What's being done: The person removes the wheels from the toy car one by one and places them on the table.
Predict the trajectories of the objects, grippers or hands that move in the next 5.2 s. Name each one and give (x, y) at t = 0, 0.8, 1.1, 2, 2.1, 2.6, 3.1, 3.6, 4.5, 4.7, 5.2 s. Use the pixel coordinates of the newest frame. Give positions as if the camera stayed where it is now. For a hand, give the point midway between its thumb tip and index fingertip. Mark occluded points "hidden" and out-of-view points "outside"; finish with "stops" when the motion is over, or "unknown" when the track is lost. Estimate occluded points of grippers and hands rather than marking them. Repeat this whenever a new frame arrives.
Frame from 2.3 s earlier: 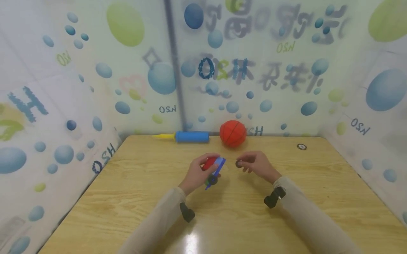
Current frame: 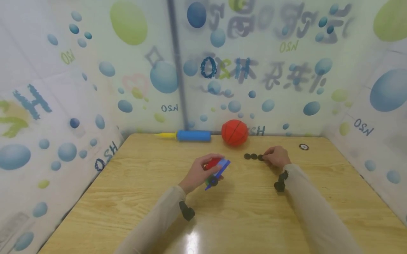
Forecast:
toy block car: (216, 171) (215, 170) (215, 168) (215, 166) (215, 166) (216, 166) (216, 165) (215, 163) stops
small black toy wheel: (213, 181) (212, 179) (213, 178) (216, 175) (216, 175) (217, 175) (217, 174) (217, 173) stops
left hand: (219, 161) (217, 160) (217, 159) (216, 157) (216, 156) (217, 156) (216, 154) (215, 153) (211, 151) (212, 152) (214, 153)
right hand: (260, 157) (259, 153) (254, 153) (241, 159) (240, 160) (230, 166) (221, 171) (215, 173) (211, 169) stops

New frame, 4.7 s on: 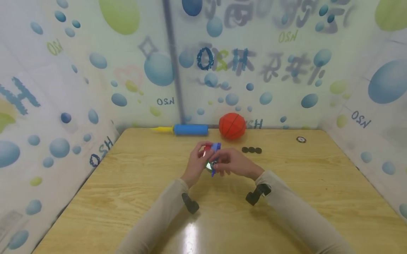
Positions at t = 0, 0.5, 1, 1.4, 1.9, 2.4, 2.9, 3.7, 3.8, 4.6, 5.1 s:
small black toy wheel: (214, 164) (215, 166) (215, 167) (215, 167) (216, 165) (224, 160) (228, 159) (244, 158) (246, 157) (261, 156) (267, 152)
left hand: (210, 147) (212, 148) (211, 150) (211, 150) (208, 149) (206, 144) (208, 147) (213, 153) stops
right hand: (208, 165) (209, 167) (209, 169) (209, 171) (211, 169) (218, 161) (223, 161) (240, 159) (242, 158) (258, 158) (263, 153)

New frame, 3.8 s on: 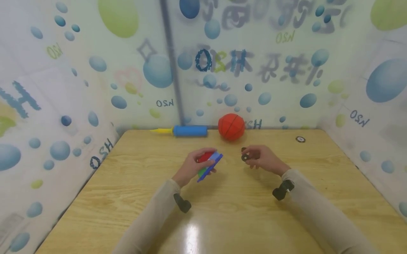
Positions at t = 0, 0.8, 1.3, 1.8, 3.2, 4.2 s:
toy block car: (209, 164) (207, 160) (209, 161) (210, 162) (219, 164) (220, 162)
small black toy wheel: (245, 157) (260, 156) (266, 152) stops
left hand: (212, 155) (209, 155) (211, 157) (210, 156) (218, 162) (209, 162)
right hand: (241, 159) (257, 158) (262, 153) (261, 151) (220, 163) (224, 159)

